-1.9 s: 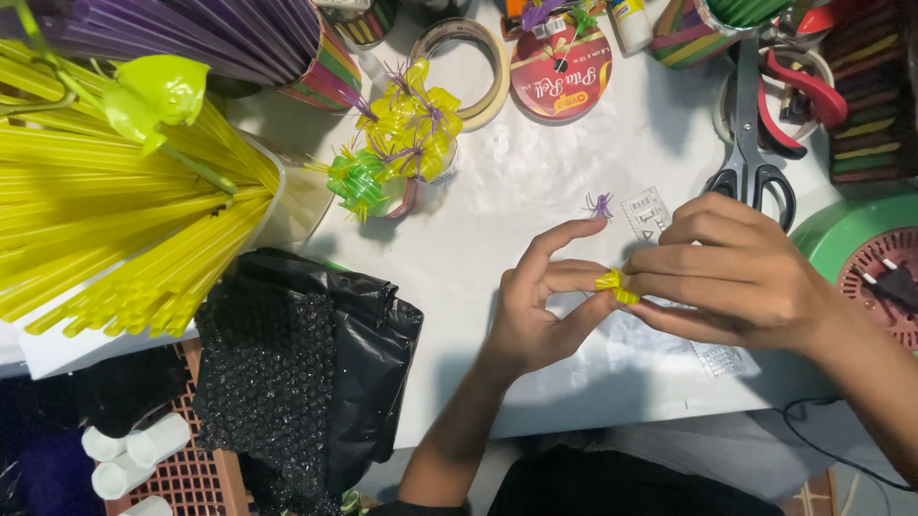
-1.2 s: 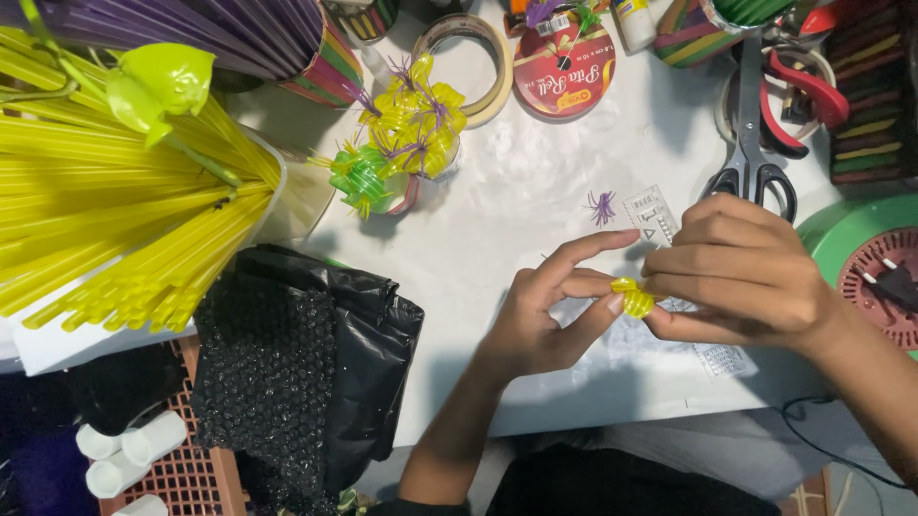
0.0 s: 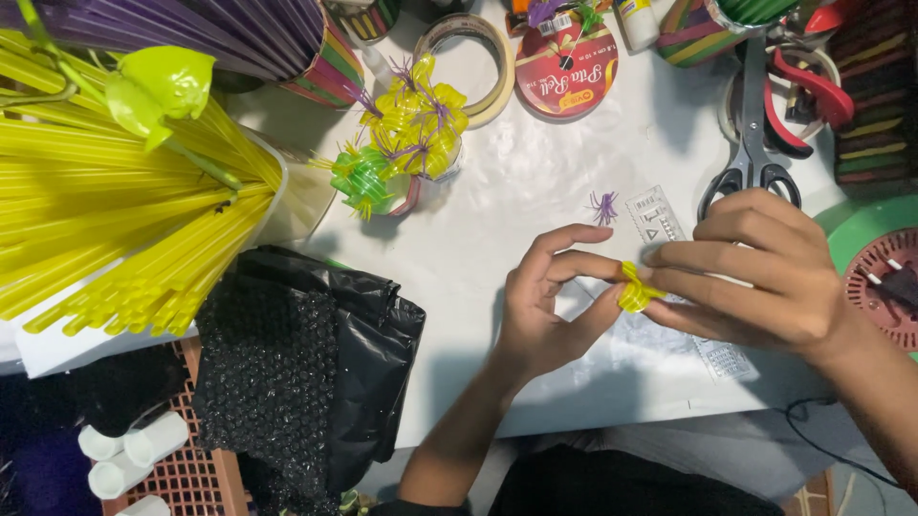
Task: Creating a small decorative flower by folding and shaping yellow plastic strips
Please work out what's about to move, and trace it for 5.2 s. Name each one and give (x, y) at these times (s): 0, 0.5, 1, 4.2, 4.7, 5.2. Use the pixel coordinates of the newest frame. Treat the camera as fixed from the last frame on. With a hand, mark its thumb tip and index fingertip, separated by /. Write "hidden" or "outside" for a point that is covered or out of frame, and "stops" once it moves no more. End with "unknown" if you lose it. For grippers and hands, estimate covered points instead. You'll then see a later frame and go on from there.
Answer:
small yellow plastic flower: (637, 291) (632, 292) (630, 284) (619, 278) (618, 274) (631, 280)
left hand: (622, 292)/(600, 239) (619, 292)/(598, 242) (619, 285)/(593, 245) (603, 281)/(584, 261) (600, 277)/(577, 258) (616, 283)/(606, 274)
right hand: (634, 296)/(647, 269) (637, 301)/(650, 281) (640, 321)/(644, 275) unknown

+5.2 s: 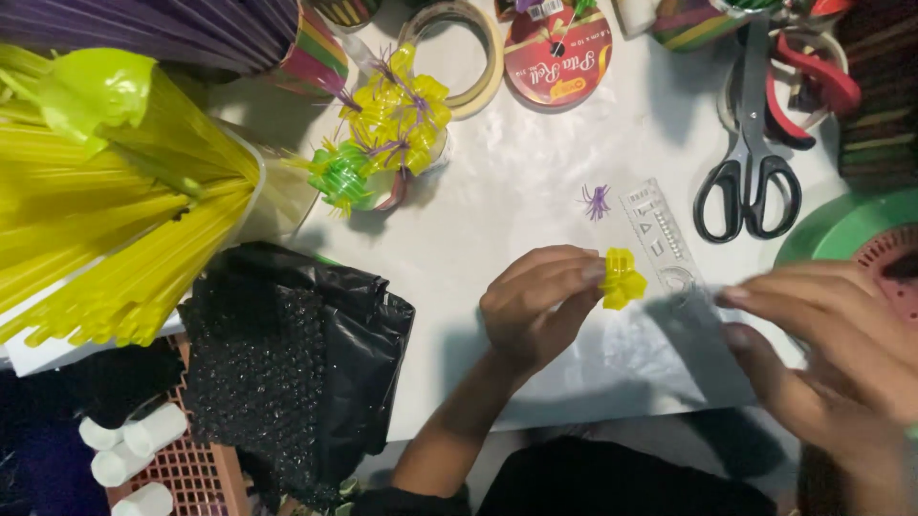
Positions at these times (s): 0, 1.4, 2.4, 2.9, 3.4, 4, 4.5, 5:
small yellow plastic flower: (621, 280) (636, 279) (614, 256) (613, 253) (606, 258) (605, 256) (610, 261) (623, 289)
left hand: (606, 282)/(595, 274) (605, 307)/(623, 302) (603, 272)/(582, 248) (600, 272)/(582, 242) (598, 271)/(577, 245) (595, 268)/(575, 234) (595, 270)/(583, 244) (599, 281)/(571, 253)
right hand: (736, 324)/(742, 292) (638, 294)/(655, 272) (620, 267)/(640, 252) (628, 263)/(639, 247) (619, 266)/(633, 247) (619, 264)/(629, 244) (622, 275)/(630, 253) (629, 277)/(646, 273)

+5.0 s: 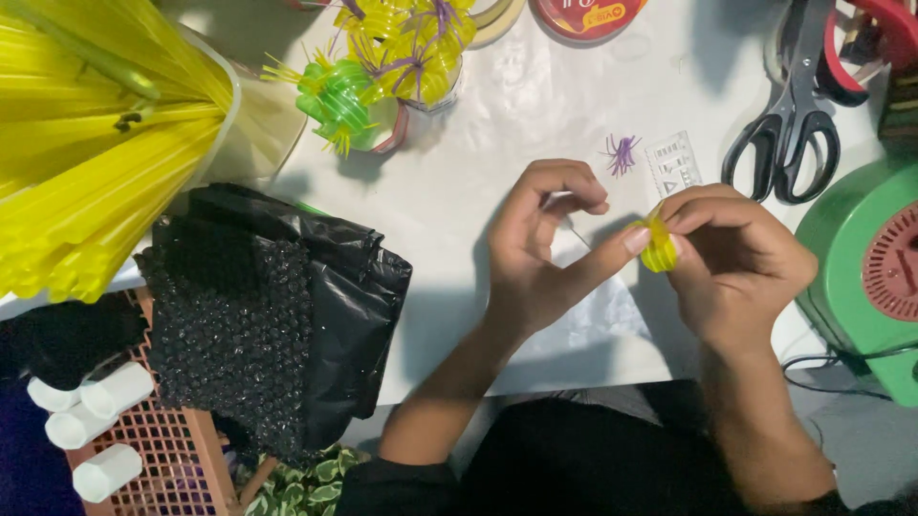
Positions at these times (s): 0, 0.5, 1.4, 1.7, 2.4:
small yellow plastic flower: (657, 245) (674, 226) (684, 227) (664, 213) (646, 209)
left hand: (636, 235)/(605, 202) (633, 251)/(656, 223) (652, 266)/(670, 225) (632, 247)/(651, 207) (621, 232)/(634, 196)
right hand: (660, 234)/(677, 230) (672, 223)/(685, 214) (673, 230)/(686, 215) (659, 209)/(672, 204) (657, 214)/(662, 197)

